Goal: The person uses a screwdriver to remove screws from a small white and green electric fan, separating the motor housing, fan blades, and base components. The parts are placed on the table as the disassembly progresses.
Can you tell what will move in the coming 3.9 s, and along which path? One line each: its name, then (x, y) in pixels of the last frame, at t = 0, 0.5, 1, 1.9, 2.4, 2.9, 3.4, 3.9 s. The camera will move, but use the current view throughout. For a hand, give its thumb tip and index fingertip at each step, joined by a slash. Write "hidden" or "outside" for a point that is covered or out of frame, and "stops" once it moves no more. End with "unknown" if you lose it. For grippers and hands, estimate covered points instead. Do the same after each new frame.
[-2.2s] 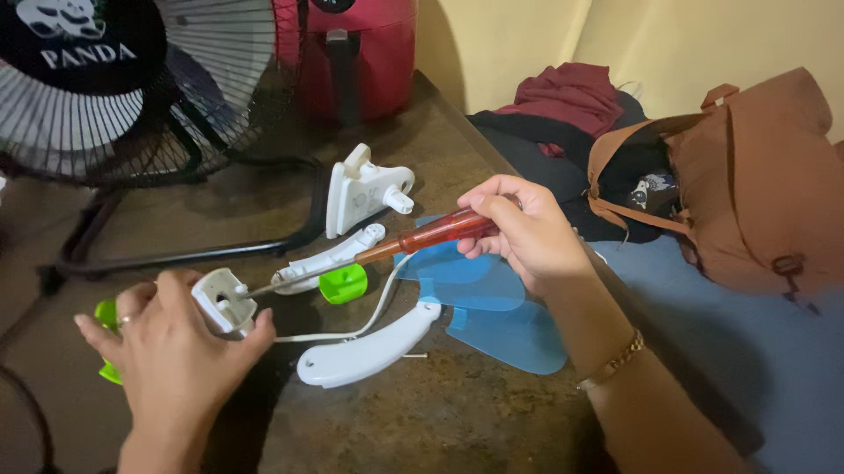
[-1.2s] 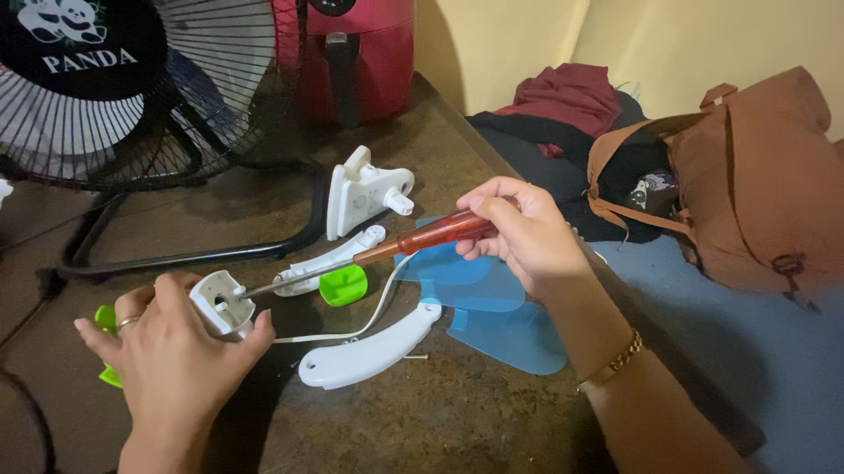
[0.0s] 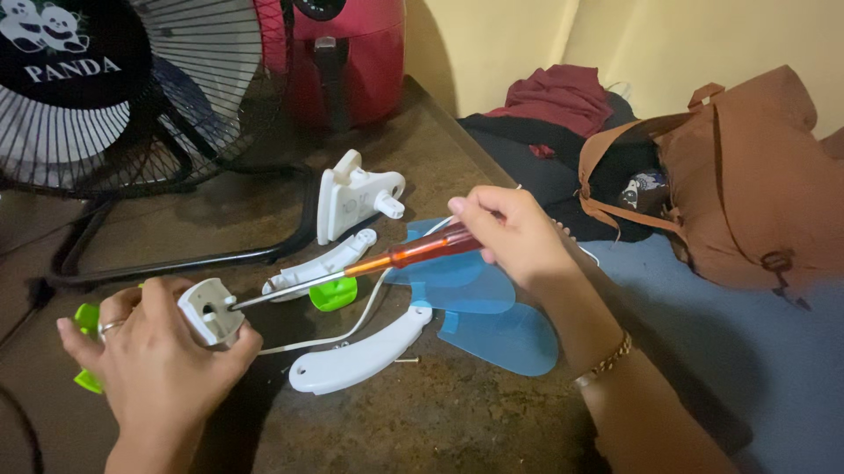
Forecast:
right hand: (456, 207)/(459, 233) (490, 179)/(457, 210) (477, 211)/(454, 193) (473, 211)/(455, 191) (481, 206)/(457, 195) (458, 209)/(444, 198) (473, 201)/(465, 204) (450, 214)/(447, 215)

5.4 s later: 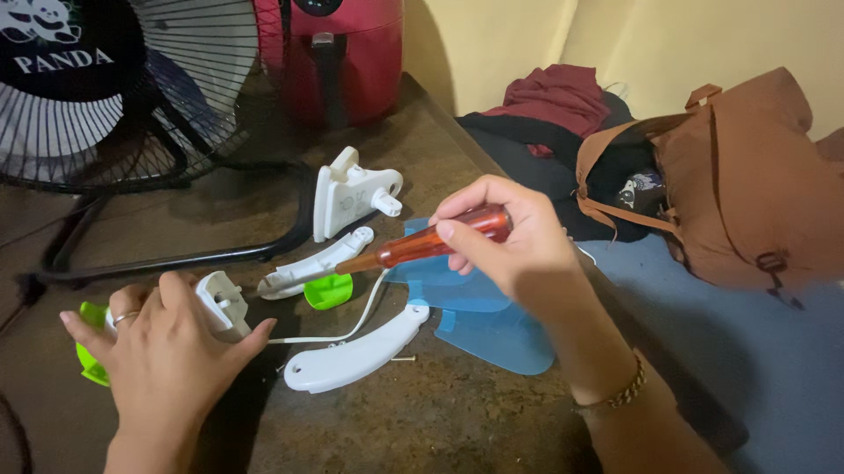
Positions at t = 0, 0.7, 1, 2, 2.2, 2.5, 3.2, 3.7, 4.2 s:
red-handled screwdriver: (378, 259) (367, 266) (374, 262) (394, 262) (389, 270) (394, 269) (406, 268) (395, 267) (396, 269)
left hand: (256, 335)/(183, 309) (261, 333)/(196, 303) (252, 331)/(185, 304) (257, 326)/(192, 282) (260, 332)/(186, 279) (266, 330)/(203, 295) (264, 328)/(197, 294) (266, 332)/(194, 298) (266, 327)/(189, 300)
right hand: (441, 231)/(441, 221) (429, 246)/(431, 235) (437, 238)/(438, 228) (450, 232)/(453, 223) (435, 245)/(438, 236) (457, 229)/(459, 224) (463, 226)/(467, 221) (456, 226)/(460, 222) (452, 229)/(456, 224)

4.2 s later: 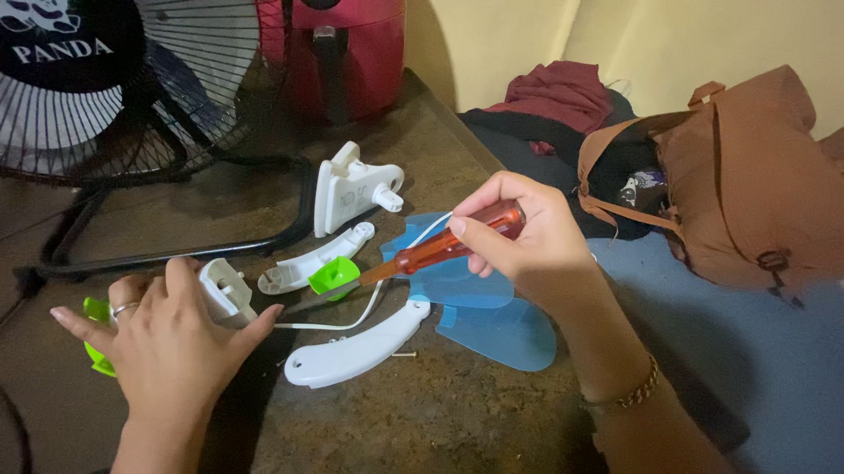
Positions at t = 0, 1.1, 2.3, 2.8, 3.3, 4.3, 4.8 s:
red-handled screwdriver: (398, 265) (405, 256) (375, 254) (376, 262) (371, 264) (380, 270) (368, 292)
left hand: (266, 322)/(189, 293) (259, 317)/(188, 292) (244, 321)/(191, 277) (237, 321)/(183, 275) (236, 320)/(185, 275) (244, 314)/(178, 271) (243, 320)/(171, 282)
right hand: (455, 225)/(459, 220) (469, 213)/(476, 214) (458, 216)/(458, 207) (457, 220)/(458, 213) (449, 223)/(450, 217) (456, 223)/(462, 242) (446, 275)/(447, 260)

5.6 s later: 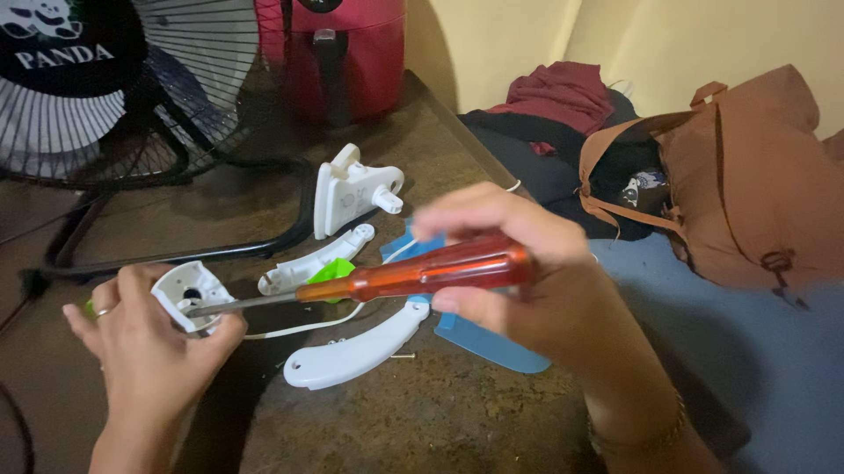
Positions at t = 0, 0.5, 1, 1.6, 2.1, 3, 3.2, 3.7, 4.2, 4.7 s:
red-handled screwdriver: (356, 286) (360, 285) (374, 272) (370, 271) (368, 262) (378, 261) (377, 261) (426, 236) (399, 272) (395, 266)
left hand: (232, 320)/(165, 284) (232, 323)/(169, 289) (232, 315)/(162, 285) (232, 317)/(161, 284) (231, 314)/(164, 286) (232, 314)/(164, 288) (232, 316)/(165, 289) (227, 321)/(154, 294) (245, 328)/(184, 282) (249, 330)/(183, 282)
right hand: (445, 301)/(440, 230) (443, 271)/(436, 248) (458, 217)/(448, 206) (458, 237)/(445, 212) (444, 258)/(445, 175) (465, 227)/(463, 175) (465, 225)/(453, 192) (517, 193)/(510, 187) (456, 235)/(461, 226) (456, 231)/(460, 221)

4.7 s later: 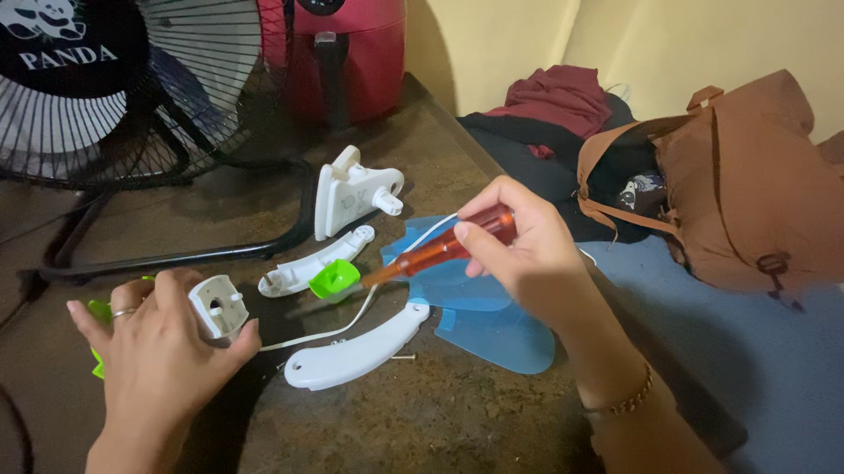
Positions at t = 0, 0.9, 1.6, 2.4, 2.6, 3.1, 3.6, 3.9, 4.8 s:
red-handled screwdriver: (400, 267) (353, 310) (268, 306) stops
white and green fan motor housing: (194, 312) (241, 286) (309, 279) (112, 248) (53, 248) (231, 250) (282, 266) (282, 266) (144, 256)
white power cord with switch and plug: (402, 253) (402, 253) (402, 253) (405, 234) (438, 215) (405, 214) (420, 271) (418, 249) (427, 264)
left hand: (250, 331)/(184, 283) (323, 336)/(257, 273) (285, 301)/(268, 298) (83, 274)/(132, 248) (13, 287)/(64, 258) (202, 280)/(245, 261) (267, 292)/(299, 265) (267, 298)/(298, 267) (125, 294)/(163, 258)
right hand: (459, 232)/(463, 222) (367, 333)/(367, 290) (362, 320)/(339, 288) (493, 216)/(482, 208) (599, 188)/(594, 179) (390, 272)/(344, 234) (342, 364)/(317, 272) (337, 388)/(322, 275) (493, 272)/(485, 229)

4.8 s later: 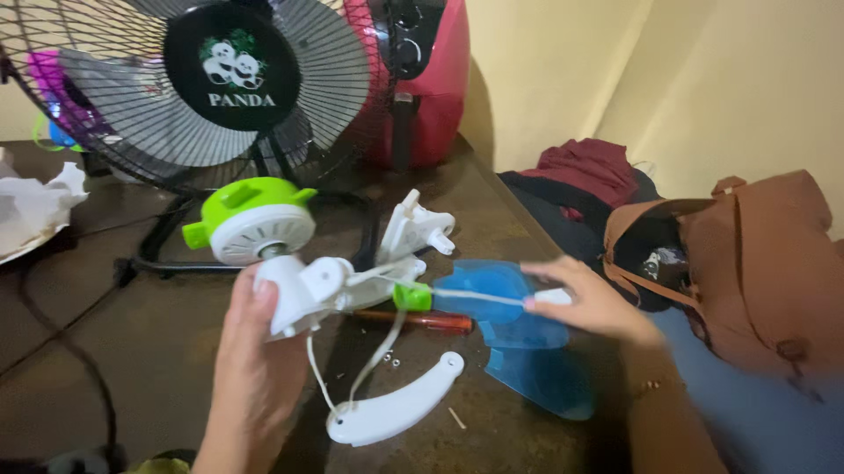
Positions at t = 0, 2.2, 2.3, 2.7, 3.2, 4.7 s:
red-handled screwdriver: (389, 317) (389, 317) (389, 317) (383, 317) (416, 278) (405, 271)
white and green fan motor housing: (276, 257) (75, 258) (117, 259) (235, 266) (222, 264) (231, 272)
white power cord with switch and plug: (475, 296) hidden (99, 433) stops
left hand: (263, 285)/(283, 260) (102, 294)/(70, 270) (141, 290)/(101, 263) (246, 294)/(225, 270) (235, 298)/(217, 273) (213, 298)/(217, 275)

